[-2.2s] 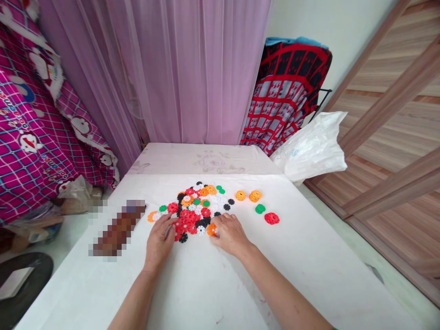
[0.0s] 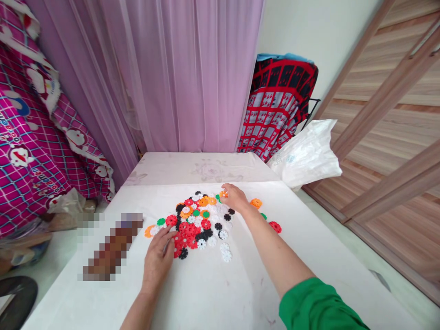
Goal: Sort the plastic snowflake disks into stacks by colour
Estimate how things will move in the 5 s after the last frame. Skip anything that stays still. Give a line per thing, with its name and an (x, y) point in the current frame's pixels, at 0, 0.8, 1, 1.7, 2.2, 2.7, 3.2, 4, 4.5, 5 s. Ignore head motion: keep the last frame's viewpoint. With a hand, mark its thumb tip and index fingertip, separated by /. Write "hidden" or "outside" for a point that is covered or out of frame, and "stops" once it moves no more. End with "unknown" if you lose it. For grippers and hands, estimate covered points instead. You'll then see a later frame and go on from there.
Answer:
orange snowflake disk: (224, 194) (240, 204) (239, 206) (240, 204) stops
green snowflake disk: (217, 197) (217, 197) (217, 197) (217, 197) (220, 206) (228, 217) (263, 213) (261, 216) stops
green snowflake disk: (223, 203) (223, 203) (223, 203) (223, 203) (223, 203) (223, 203) (223, 203) (223, 203) (217, 213) (226, 209)
right hand: (223, 198)/(222, 188) (247, 208)/(232, 202) (245, 206)/(234, 205) (224, 201)/(217, 195) (222, 208)/(216, 207) (228, 218)/(225, 216) (267, 216)/(265, 209) (220, 212)/(219, 209) (219, 214)/(215, 211) (227, 212)/(224, 204)

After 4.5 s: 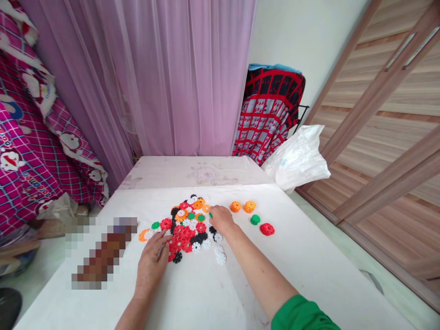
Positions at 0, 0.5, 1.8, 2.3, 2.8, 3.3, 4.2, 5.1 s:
green snowflake disk: (210, 215) (220, 212) (256, 220) (256, 220) (256, 220) hidden hidden hidden
green snowflake disk: (201, 217) (201, 217) (201, 219) (200, 219) (261, 215) (256, 219) stops
green snowflake disk: (191, 216) (191, 216) (191, 216) (191, 216) (191, 216) (191, 216) (191, 216) (199, 221)
right hand: (214, 218)/(210, 215) (222, 216)/(220, 208) (203, 220)/(202, 218) (199, 221)/(201, 216) (262, 219)/(261, 211) (268, 218)/(261, 217) (213, 223)/(206, 220) (199, 226)/(196, 222)

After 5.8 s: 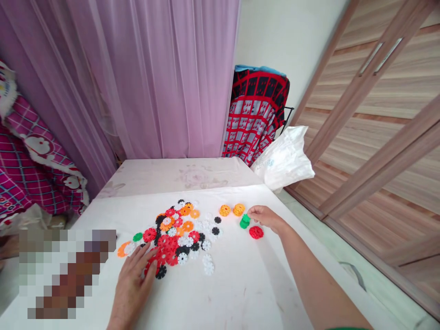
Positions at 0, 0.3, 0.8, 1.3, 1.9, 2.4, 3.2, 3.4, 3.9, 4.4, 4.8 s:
green snowflake disk: hidden hidden hidden hidden (172, 232) (171, 234) (248, 219) (248, 219) (244, 225) stops
green snowflake disk: (137, 237) (137, 237) (137, 237) (137, 237) (137, 237) (137, 237) (137, 237) (137, 237) (137, 237) (138, 238) (170, 225)
left hand: (155, 264)/(157, 251) (154, 263)/(157, 251) (154, 263)/(156, 251) (154, 262)/(158, 250) (158, 263)/(164, 253) (154, 263)/(161, 252) (152, 262)/(157, 252) (152, 262)/(156, 252) (119, 260)/(125, 246) (123, 261)/(126, 244) (136, 259)/(141, 243)
right hand: (248, 216)/(249, 217) (247, 216)/(247, 219) (251, 228)/(243, 224) (249, 224)/(240, 217) (183, 239)/(180, 244) (173, 237)/(174, 234) (250, 223)/(251, 218) (249, 224)/(249, 219) (190, 231)/(186, 234) (140, 240)/(139, 236) (174, 221)/(172, 222)

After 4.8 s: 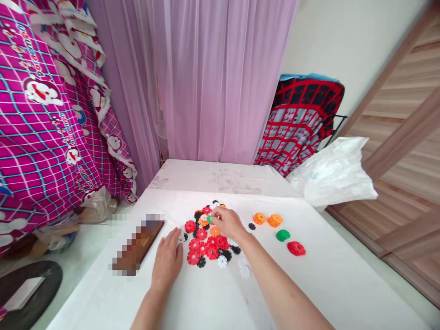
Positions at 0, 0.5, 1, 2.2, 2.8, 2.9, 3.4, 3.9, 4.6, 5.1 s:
green snowflake disk: (209, 219) (285, 227) (281, 229) (281, 232) (284, 234) stops
left hand: (178, 243)/(181, 230) (181, 241)/(181, 230) (178, 243)/(178, 232) (178, 249)/(179, 237) (199, 258)/(191, 235) (202, 260)/(193, 235) (219, 255)/(216, 232) (203, 232)/(203, 220) (211, 248)/(202, 224) (219, 269)/(217, 243)
right hand: (212, 217)/(211, 217) (287, 225)/(286, 227) (289, 231)/(281, 222) (285, 237)/(272, 228) (236, 259)/(237, 239) (232, 258)/(234, 238) (242, 237)/(236, 226) (225, 229)/(218, 222) (214, 225)/(208, 225) (240, 256)/(235, 248)

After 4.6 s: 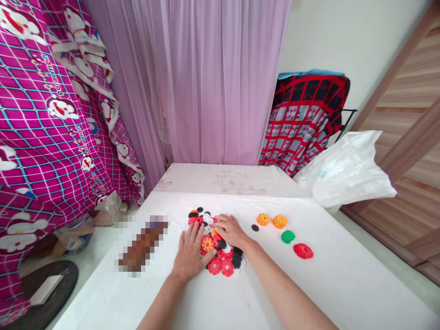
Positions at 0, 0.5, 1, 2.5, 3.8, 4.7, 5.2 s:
red snowflake disk: hidden (225, 275) (225, 275) (225, 275) (225, 275) (259, 251) (265, 255)
left hand: (212, 250)/(204, 226) (220, 271)/(219, 245) (219, 286)/(221, 262) (214, 266)/(219, 259) (196, 256)/(205, 252) (188, 254)/(195, 252) (190, 255)/(194, 252)
right hand: (216, 227)/(210, 227) (242, 259)/(237, 250) (241, 267)/(234, 258) (242, 266)/(237, 264) (229, 268)/(223, 266) (259, 250)/(256, 245) (264, 257)/(263, 251)

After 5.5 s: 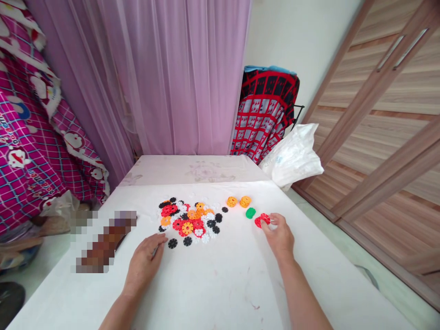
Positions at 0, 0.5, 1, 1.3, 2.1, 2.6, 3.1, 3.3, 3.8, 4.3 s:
right hand: (263, 221)/(269, 216) (262, 224)/(267, 217) (273, 230)/(268, 230) (275, 230)/(270, 228) (253, 218)/(246, 214) (256, 216)/(248, 211) (259, 215)/(254, 208) (250, 208)/(246, 202) (193, 233)/(189, 226) (193, 233)/(195, 226)

